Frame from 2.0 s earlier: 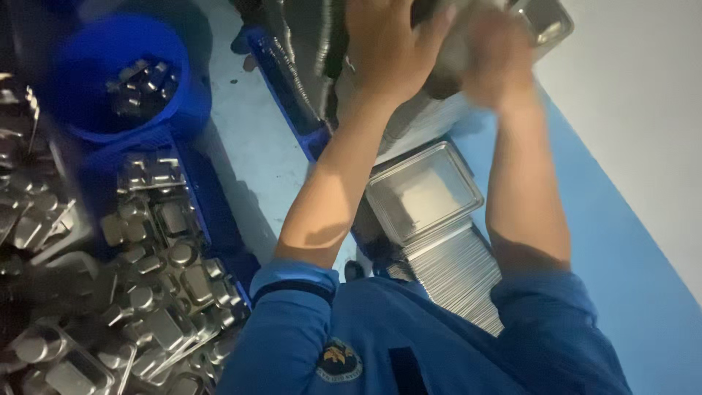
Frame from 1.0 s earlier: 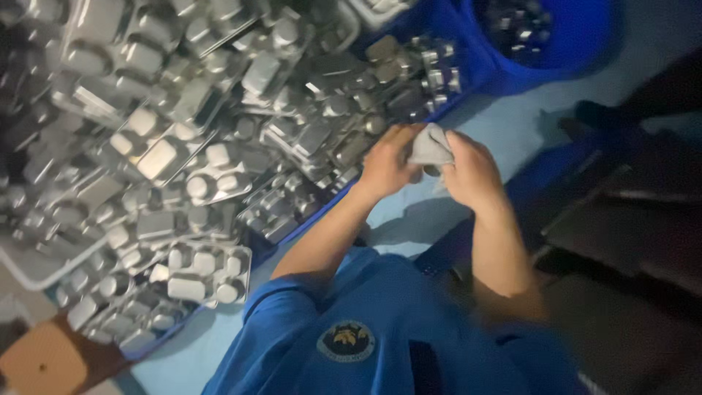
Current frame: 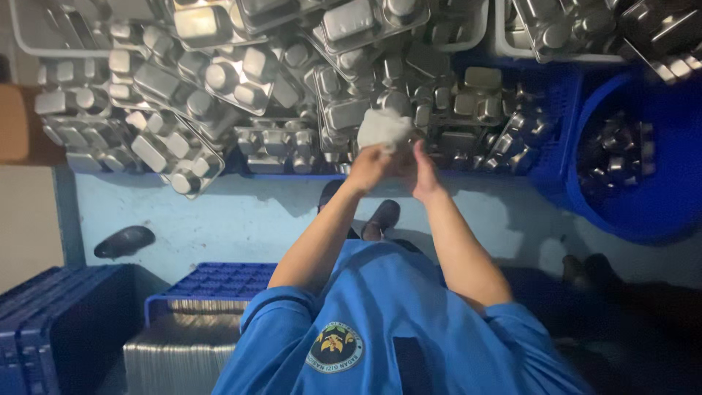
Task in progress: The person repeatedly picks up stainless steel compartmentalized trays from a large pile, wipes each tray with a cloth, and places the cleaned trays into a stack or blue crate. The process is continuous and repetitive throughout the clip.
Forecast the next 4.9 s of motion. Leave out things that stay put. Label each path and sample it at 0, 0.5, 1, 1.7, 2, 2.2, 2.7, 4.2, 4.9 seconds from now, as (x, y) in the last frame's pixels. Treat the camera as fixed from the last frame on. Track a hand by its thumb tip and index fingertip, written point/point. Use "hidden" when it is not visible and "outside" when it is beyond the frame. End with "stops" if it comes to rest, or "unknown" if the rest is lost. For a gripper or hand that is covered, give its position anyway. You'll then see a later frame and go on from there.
grey wiping cloth: (384, 132) (386, 106) outside outside outside outside (509, 108) (551, 215) hidden
steel compartment tray: hidden outside outside outside outside outside (467, 22) (464, 161) (437, 155)
left hand: (391, 157)/(396, 149) (369, 101)/(363, 79) (347, 23)/(338, 21) (348, 37)/(330, 34) (344, 38)/(329, 33) (332, 41)/(322, 33) outside/(371, 0) (371, 125)/(389, 135) (353, 170)/(405, 146)
right hand: (413, 145)/(405, 137) (412, 93)/(396, 90) outside outside outside outside (544, 80)/(535, 58) (558, 213)/(551, 183) (513, 182)/(501, 142)

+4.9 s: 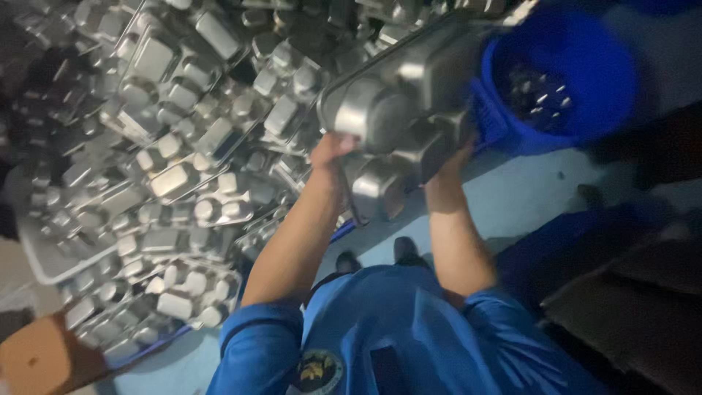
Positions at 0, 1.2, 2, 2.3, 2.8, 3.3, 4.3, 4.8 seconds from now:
grey wiping cloth: hidden (444, 114) (431, 46) (344, 171) (407, 119) (384, 191) (439, 123) (372, 122)
steel compartment tray: (400, 115) (363, 118) (398, 131) (350, 109) (352, 125) (333, 86) (358, 93) (342, 104)
left hand: (345, 144)/(373, 113) (310, 153)/(324, 127) (379, 211)/(379, 134) (342, 173)/(340, 132) (309, 178)/(320, 151) (347, 154)/(337, 107) (319, 160)/(329, 139) (320, 154)/(310, 141)
right hand: (468, 109)/(441, 88) (445, 152)/(445, 124) (452, 59)/(430, 57) (379, 207)/(362, 169) (420, 124)/(416, 96) (415, 179)/(401, 154) (418, 136)/(434, 111) (379, 211)/(371, 163)

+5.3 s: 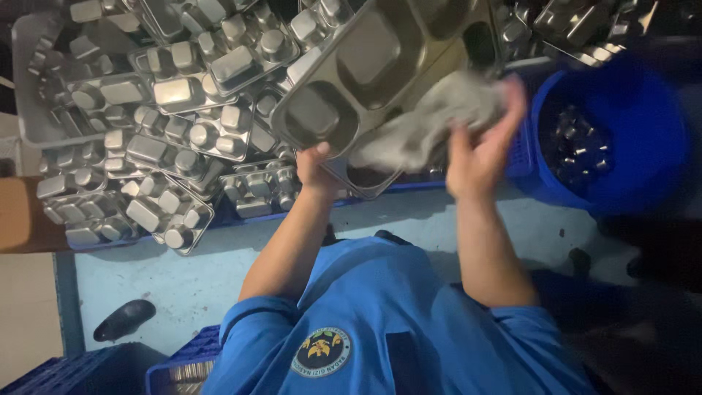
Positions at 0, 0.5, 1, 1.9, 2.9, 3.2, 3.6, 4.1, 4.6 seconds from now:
grey wiping cloth: (439, 121) (448, 124) (440, 106) (381, 217) outside outside (484, 376) (425, 168) (422, 125)
steel compartment tray: (386, 77) (380, 96) (382, 133) (467, 191) outside outside outside hidden hidden
left hand: (320, 148)/(319, 114) (298, 134)/(321, 112) (328, 167)/(330, 138) (388, 173)/(412, 142) outside/(593, 369) outside (480, 328)/(518, 321) (392, 125)/(415, 96) (386, 103)/(384, 101)
right hand: (448, 123)/(490, 88) (464, 125)/(472, 84) (413, 101)/(432, 79) (355, 222)/(377, 200) outside outside outside/(541, 393) (488, 199)/(509, 187) (461, 90)/(474, 76)

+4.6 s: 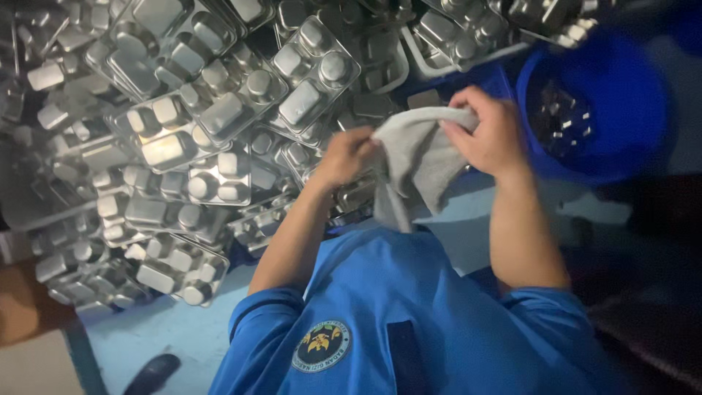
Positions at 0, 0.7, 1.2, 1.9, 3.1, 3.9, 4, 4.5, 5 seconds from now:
grey wiping cloth: (417, 159) (387, 62) (369, 125) (364, 138) (399, 72) (449, 74) (453, 73) (455, 71) (471, 118)
steel compartment tray: (310, 75) (310, 75) (310, 75) (310, 75) (352, 20) (390, 28) (395, 23) (399, 14) (437, 41)
steel compartment tray: (225, 97) (225, 97) (225, 97) (225, 97) (225, 97) (270, 49) (267, 59) (273, 65) (290, 82)
left hand: (378, 144)/(376, 141) (300, 65)/(282, 45) (305, 137)/(310, 138) (310, 159)/(303, 160) (334, 91)/(313, 83) (297, 92)/(288, 97) (296, 98)/(288, 102) (312, 106)/(302, 112) (365, 84)/(379, 80)
right hand: (448, 125)/(457, 110) (484, 18)/(469, 0) (427, 93)/(418, 94) (413, 111)/(416, 106) (402, 56)/(397, 59) (460, 53)/(444, 53) (468, 50)/(454, 49) (474, 49)/(458, 45) (500, 100)/(484, 87)

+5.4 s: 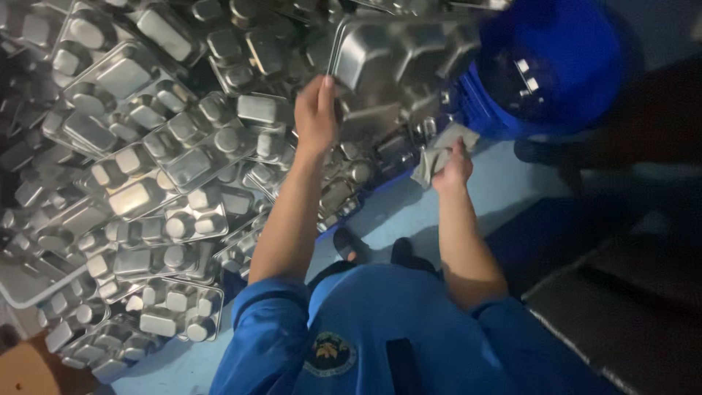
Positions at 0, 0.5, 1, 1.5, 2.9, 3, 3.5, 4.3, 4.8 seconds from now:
grey wiping cloth: (441, 156) (397, 170) (484, 90) (481, 94) (433, 29) (431, 28) (415, 72) (459, 108) (518, 97)
steel compartment tray: (400, 71) (464, 67) (416, 69) (399, 91) (387, 115) (383, 110) (372, 106) (403, 67) (399, 103)
left hand: (326, 79)/(336, 96) (383, 75)/(388, 94) (376, 139)/(388, 124) (337, 147)/(349, 140) (337, 160)/(355, 158) (338, 159)/(356, 158) (337, 157)/(356, 156) (338, 159)/(353, 135) (313, 136)/(349, 112)
right hand: (459, 140)/(451, 138) (440, 153)/(411, 143) (412, 141)/(420, 118) (500, 53)/(474, 40) (431, 90)/(421, 53) (423, 82)/(423, 37) (416, 74)/(434, 47) (465, 101)/(462, 94) (518, 136)/(522, 120)

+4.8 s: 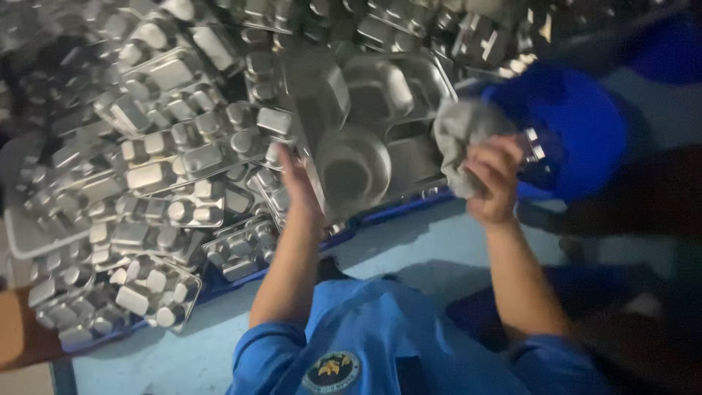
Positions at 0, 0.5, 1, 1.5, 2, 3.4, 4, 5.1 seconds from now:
grey wiping cloth: (466, 140) (488, 159) (530, 312) outside (505, 352) (613, 367) (624, 389) (525, 309)
steel compartment tray: (367, 132) (397, 166) (443, 247) (525, 303) (628, 355) (617, 355) outside outside
left hand: (276, 147)/(319, 132) (306, 158)/(319, 151) (362, 191)/(384, 184) (441, 253)/(467, 249) (507, 286)/(547, 256) (547, 381)/(548, 368) outside/(572, 368) (476, 297)/(503, 278)
right hand: (464, 176)/(469, 161) (504, 148)/(516, 121) (480, 275)/(478, 258) (480, 390)/(485, 387) (491, 355)/(508, 345) (596, 371)/(617, 384) (601, 373)/(622, 373) (581, 347)/(568, 329)

